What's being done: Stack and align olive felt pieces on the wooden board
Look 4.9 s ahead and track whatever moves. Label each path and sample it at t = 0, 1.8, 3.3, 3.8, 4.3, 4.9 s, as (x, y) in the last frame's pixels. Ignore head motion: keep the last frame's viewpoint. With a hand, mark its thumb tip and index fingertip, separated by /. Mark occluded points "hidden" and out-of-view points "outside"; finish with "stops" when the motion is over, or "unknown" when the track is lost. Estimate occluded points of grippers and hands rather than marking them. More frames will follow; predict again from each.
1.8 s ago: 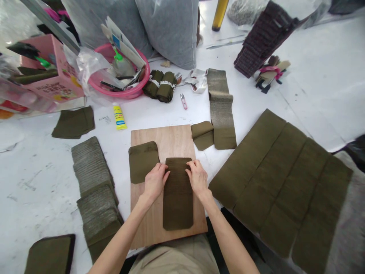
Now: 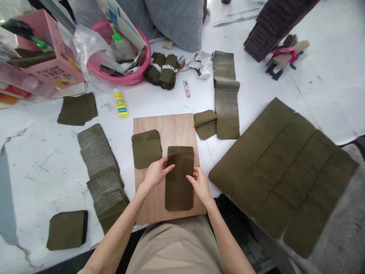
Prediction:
fanned strip of olive felt pieces: (180, 182) (257, 218) (358, 201) stops
left hand: (173, 165)/(169, 165) (252, 217)/(238, 199) (358, 188)/(354, 184) (354, 186)/(349, 180) (352, 186)/(348, 179) (356, 187)/(353, 180)
right hand: (188, 175)/(191, 169) (272, 236)/(271, 228) outside outside outside outside

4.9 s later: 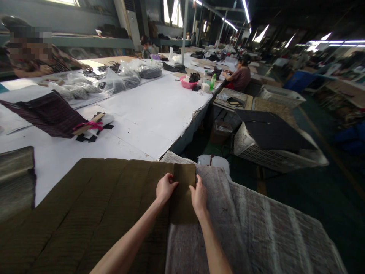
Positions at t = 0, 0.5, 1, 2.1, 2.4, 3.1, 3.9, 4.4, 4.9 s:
left hand: (176, 182)/(173, 179) (177, 182)/(173, 178) (177, 182)/(173, 176) (174, 186)/(175, 179) (173, 189)/(172, 189) (175, 191)/(173, 189) (184, 191)/(181, 176) (173, 194)/(173, 185) unknown
right hand: (192, 186)/(197, 175) (192, 186)/(197, 175) (192, 186)/(196, 175) (194, 189)/(194, 188) (194, 189)/(195, 191) (194, 187)/(195, 191) (188, 187)/(190, 175) unknown

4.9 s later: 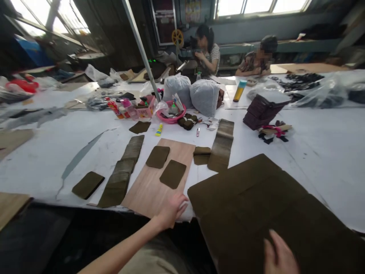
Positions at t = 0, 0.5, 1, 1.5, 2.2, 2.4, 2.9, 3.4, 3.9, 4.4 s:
square stack of olive felt pieces: (173, 174) (173, 171) (172, 173) (171, 175) (168, 174) (165, 174) (164, 181) (162, 181) (164, 184) (163, 186)
left hand: (186, 204)/(189, 204) (164, 173)/(165, 173) (161, 176)/(165, 175) (162, 177)/(166, 174) (167, 168)/(171, 170) (164, 168)/(170, 169) (163, 173)/(166, 175) (162, 176)/(166, 179) (163, 179)/(166, 182) (162, 181)/(164, 183)

